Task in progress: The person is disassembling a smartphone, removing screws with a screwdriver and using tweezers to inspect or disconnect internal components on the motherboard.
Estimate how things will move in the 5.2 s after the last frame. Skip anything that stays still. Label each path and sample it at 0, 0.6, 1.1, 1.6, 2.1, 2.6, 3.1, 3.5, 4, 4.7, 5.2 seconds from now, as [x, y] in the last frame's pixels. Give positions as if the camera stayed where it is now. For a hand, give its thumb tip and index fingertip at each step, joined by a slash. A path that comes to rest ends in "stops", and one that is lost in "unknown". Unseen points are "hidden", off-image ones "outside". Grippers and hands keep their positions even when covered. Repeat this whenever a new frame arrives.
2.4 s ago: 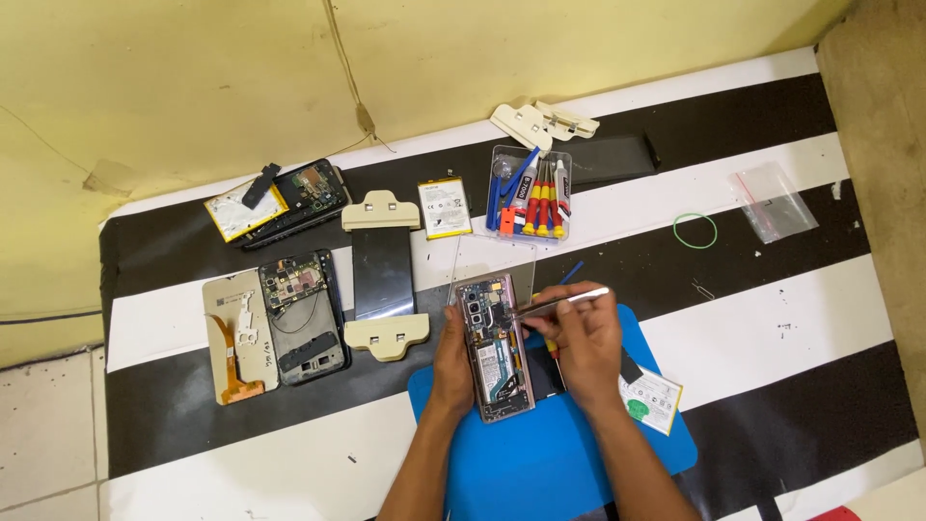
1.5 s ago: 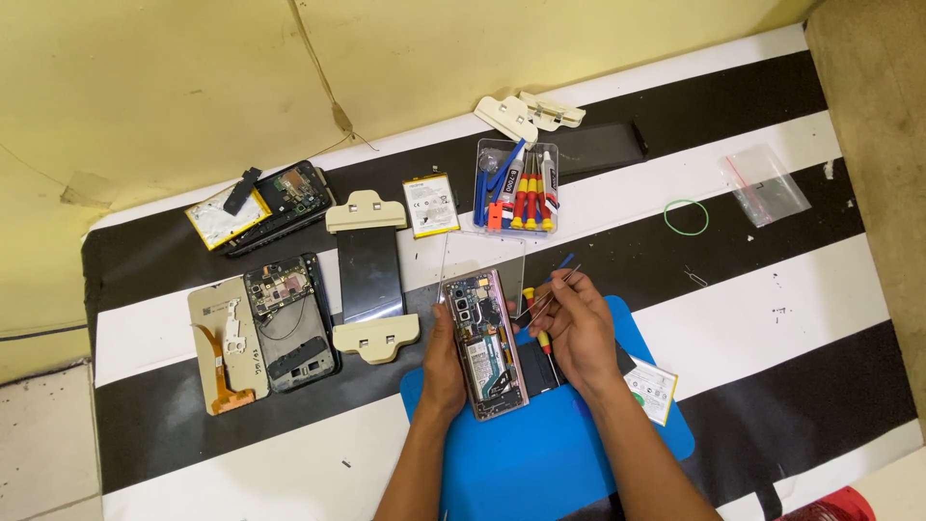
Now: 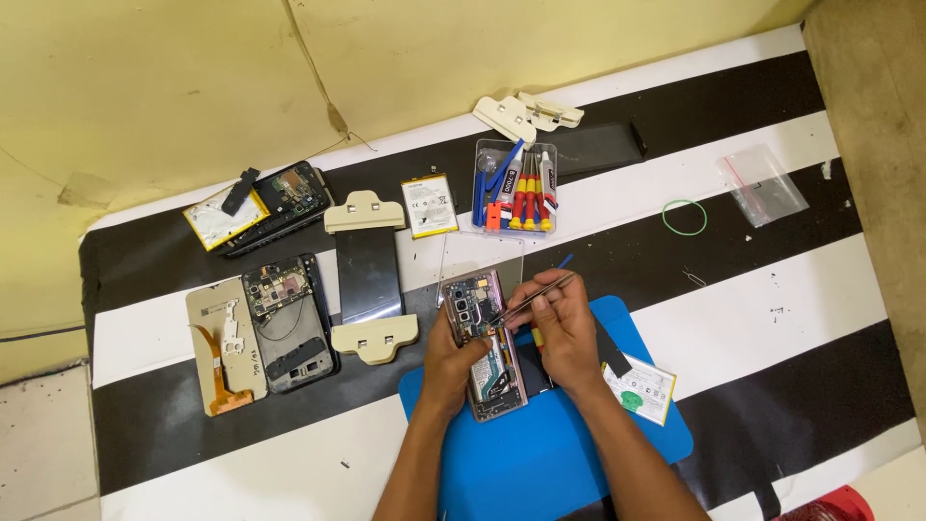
metal tweezers: [532, 298] [534, 300] [533, 301] [528, 307] [563, 286] [551, 289] stops
left hand: [494, 351]/[486, 302] [492, 345]/[486, 298] [493, 347]/[485, 298] [492, 347]/[489, 300] [483, 345]/[490, 295] [470, 314]/[479, 278] [473, 311]/[479, 276] [478, 315]/[492, 295] [491, 334]/[491, 298] [503, 329]/[492, 296] [504, 331]/[492, 296]
right hand: [543, 295]/[540, 279] [545, 301]/[547, 281] [541, 304]/[540, 285] [540, 303]/[541, 285] [575, 279]/[573, 268] [562, 280]/[559, 268] [559, 280]/[557, 270] stops

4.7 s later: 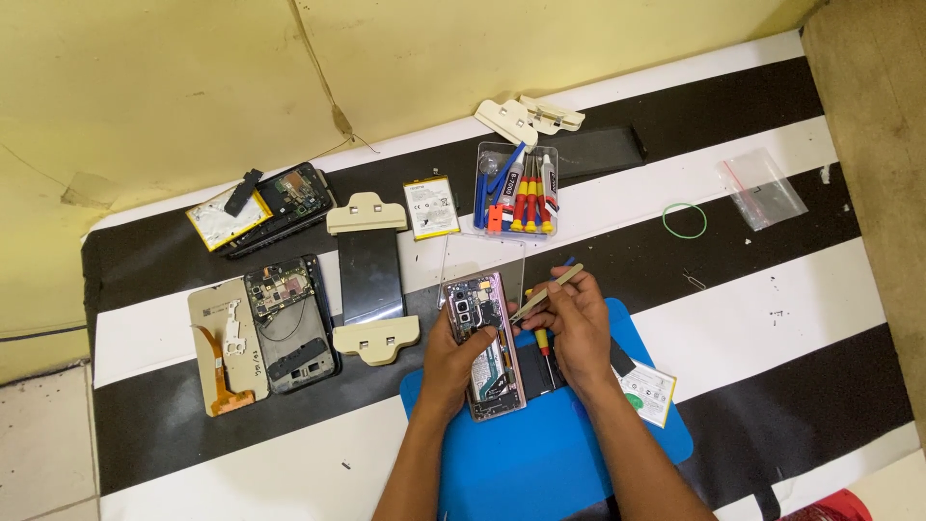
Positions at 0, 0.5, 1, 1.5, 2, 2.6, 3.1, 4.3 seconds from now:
metal tweezers: [547, 291] [548, 290] [546, 290] [549, 343] [549, 376] [557, 378] [555, 354] [553, 352]
left hand: [504, 330]/[494, 297] [506, 332]/[494, 297] [490, 330]/[496, 297] [461, 313]/[483, 294] [451, 314]/[470, 288] [454, 312]/[467, 290] [467, 312]/[464, 291] [502, 339]/[483, 292]
right hand: [554, 283]/[552, 271] [555, 283]/[553, 271] [555, 283]/[552, 271] [536, 351]/[549, 335] [546, 380]/[569, 377] [545, 382]/[564, 376] [557, 351]/[570, 343] [554, 349]/[564, 343]

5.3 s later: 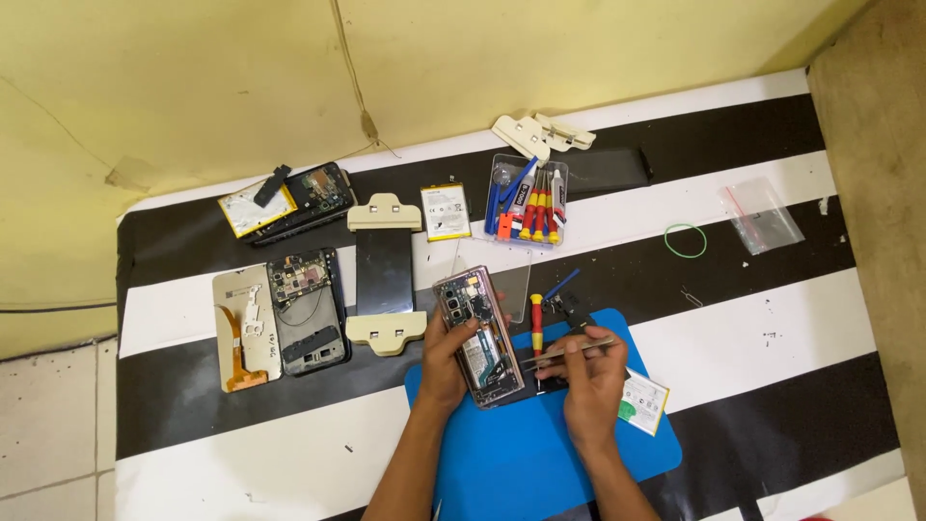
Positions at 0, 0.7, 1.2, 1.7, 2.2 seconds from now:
left hand: [477, 321]/[476, 285] [466, 313]/[476, 285] [441, 307]/[479, 282] stops
right hand: [573, 342]/[585, 334] [561, 347]/[571, 324] [556, 349]/[567, 326] [546, 352]/[560, 328] [554, 356]/[574, 340]

